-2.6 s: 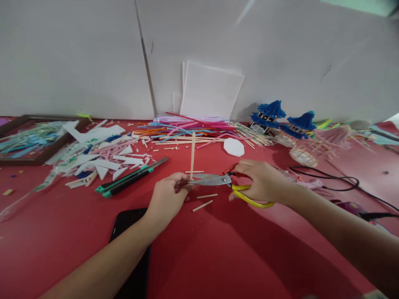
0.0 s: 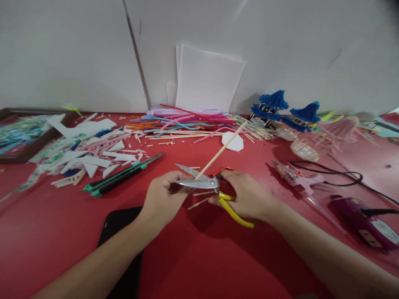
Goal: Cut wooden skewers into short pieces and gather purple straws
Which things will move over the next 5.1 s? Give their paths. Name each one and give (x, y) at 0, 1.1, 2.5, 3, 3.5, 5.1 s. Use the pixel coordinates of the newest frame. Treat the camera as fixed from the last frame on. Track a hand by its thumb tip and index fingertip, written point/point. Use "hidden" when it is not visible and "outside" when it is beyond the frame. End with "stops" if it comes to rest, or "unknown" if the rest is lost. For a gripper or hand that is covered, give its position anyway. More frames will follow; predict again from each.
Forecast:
scissors with yellow and red handles: (213, 184) (212, 182) (235, 165) (229, 163) (235, 161) (235, 161)
long wooden skewer: (218, 154) (200, 148) hidden hidden hidden hidden
left hand: (192, 186)/(194, 185) (196, 181)/(189, 184) (180, 164)/(179, 171) (178, 173)/(169, 187) unknown
right hand: (212, 198)/(218, 185) (222, 197)/(226, 200) (241, 174)/(251, 173) (231, 172)/(227, 169) (192, 176)/(190, 177) (189, 159)/(189, 165)

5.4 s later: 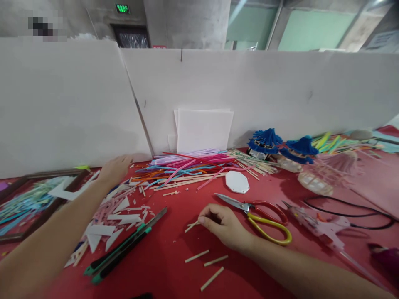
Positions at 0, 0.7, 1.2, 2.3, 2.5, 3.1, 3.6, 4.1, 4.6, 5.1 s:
long wooden skewer: hidden (197, 286) (167, 281) (211, 213) (206, 211) (198, 219) (181, 206) (202, 218) (206, 220) (211, 220)
short wooden skewer piece: (197, 256) (197, 256) (197, 256) (197, 256) (197, 256) (197, 256) (197, 256) (213, 244) (213, 239) (210, 239)
short wooden skewer piece: (192, 226) (207, 225) (209, 227) hidden hidden hidden (201, 235) hidden hidden hidden
right hand: (200, 218)/(202, 223) (219, 216)/(220, 223) (219, 238)/(222, 231) (210, 236)/(207, 233) (209, 236)/(205, 231) (210, 242)/(207, 237) (211, 245)/(208, 240) (220, 236)/(216, 238) (214, 243)/(213, 236) (212, 243)/(210, 241)

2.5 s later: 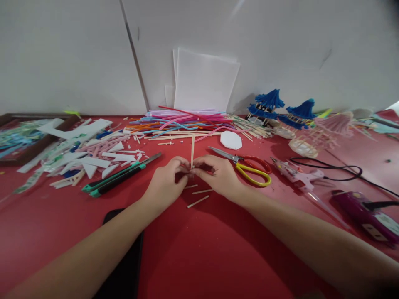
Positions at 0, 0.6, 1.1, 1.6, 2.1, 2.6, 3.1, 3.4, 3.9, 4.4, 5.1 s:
scissors with yellow and red handles: (236, 159) (236, 159) (236, 159) (236, 159) (236, 159) (236, 159) (236, 159) (236, 159) (236, 159) (240, 160) (229, 172)
long wooden skewer: (193, 151) (185, 156) (168, 143) (189, 156) (192, 158) (197, 159) (198, 163) (198, 165) (195, 162) (196, 162) (198, 164)
short wooden skewer piece: (191, 186) (191, 186) (191, 186) (196, 176) (197, 172) (194, 173) (194, 172) hidden hidden hidden hidden
left hand: (186, 176)/(189, 168) (187, 176)/(190, 176) (182, 160)/(179, 153) (192, 173)/(193, 170) (190, 179)/(192, 175) (191, 178)/(189, 160) (195, 178)/(191, 161) (195, 179)/(193, 165) (196, 180)/(193, 182) (197, 180)/(194, 183) (192, 183)/(195, 181)
right hand: (193, 170)/(190, 167) (194, 174)/(191, 170) (195, 179)/(192, 176) (203, 171)/(200, 173) (197, 175)/(198, 171) (195, 176)/(194, 174) (194, 177)/(196, 177) (192, 180)/(197, 180) (246, 168)/(248, 171) (252, 166)/(262, 167) (232, 182)/(241, 172)

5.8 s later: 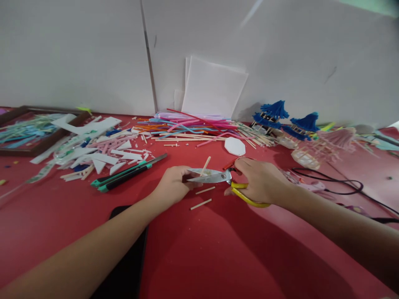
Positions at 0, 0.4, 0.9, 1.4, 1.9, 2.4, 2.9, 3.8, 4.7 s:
scissors with yellow and red handles: (227, 176) (226, 177) (226, 172) (233, 171) (221, 178) (219, 183) (219, 182) (218, 177) (221, 182)
long wooden skewer: (205, 167) (206, 167) (208, 160) (216, 152) (216, 160) (219, 165) (215, 161) (212, 159) (218, 168)
left hand: (200, 184)/(203, 182) (200, 184)/(203, 182) (201, 181)/(202, 178) (185, 169)/(185, 157) (200, 177)/(201, 176) (197, 180)/(202, 182) (201, 178)/(200, 181) (195, 176)/(199, 179) (203, 184)/(200, 184)
right hand: (228, 186)/(238, 175) (230, 184)/(237, 175) (231, 175)/(235, 172) (227, 178)/(238, 180) (220, 188)/(226, 182) (225, 195)/(225, 186) (225, 193)/(225, 189) (212, 193)/(221, 179) (216, 194)/(225, 184)

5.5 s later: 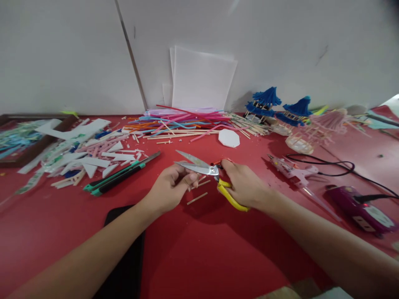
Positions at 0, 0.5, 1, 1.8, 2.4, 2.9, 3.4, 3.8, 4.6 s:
scissors with yellow and red handles: (214, 171) (232, 159) stops
long wooden skewer: (189, 153) (177, 146) (177, 146) (187, 159) (196, 169) (192, 166) (193, 171) stops
short wooden skewer piece: hidden hidden (181, 165) (172, 159) (189, 170) (187, 172) (191, 175) (192, 177) (188, 174)
left hand: (197, 176)/(196, 186) (184, 167)/(181, 176) (190, 166)/(189, 167) (176, 155)/(179, 150) (188, 175)/(187, 165) (188, 178)/(186, 172) (193, 177)/(186, 150) (189, 176)/(186, 148) (187, 178)/(184, 159)
right hand: (220, 183)/(222, 177) (235, 168)/(243, 165) (227, 150)/(227, 148) (183, 141)/(179, 141) (194, 175)/(192, 174) (191, 172)/(192, 176) (195, 175)/(192, 177) (195, 173)/(190, 175) (192, 175)/(189, 177)

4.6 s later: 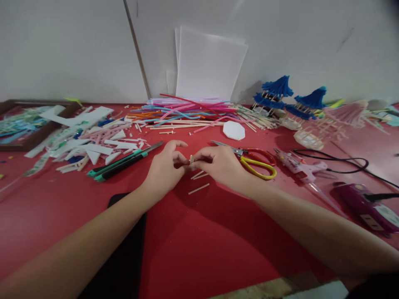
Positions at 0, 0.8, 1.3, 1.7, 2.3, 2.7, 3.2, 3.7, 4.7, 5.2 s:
scissors with yellow and red handles: (239, 153) (239, 152) (239, 152) (232, 154) (215, 159) (215, 160) (215, 159) (217, 160) (217, 159) (218, 167)
long wooden skewer: (191, 160) (192, 160) (192, 160) (193, 161) (193, 158) (193, 159) (193, 158) (193, 158) (196, 148) (200, 160)
left hand: (188, 167)/(187, 149) (193, 167)/(192, 169) (194, 167)/(192, 169) (195, 167)/(193, 168) (195, 170)/(196, 166) (196, 169)/(195, 166) (197, 170)/(195, 165) (196, 168)/(196, 164) (195, 159)/(193, 157) (195, 167)/(198, 170)
right hand: (194, 165)/(191, 167) (262, 166)/(261, 167) (257, 162)/(257, 158) (234, 170)/(238, 159) (220, 170)/(230, 160) (220, 171)/(231, 160) (221, 170)/(231, 160) (221, 170)/(231, 162) (223, 172)/(229, 170) (222, 179)/(229, 172)

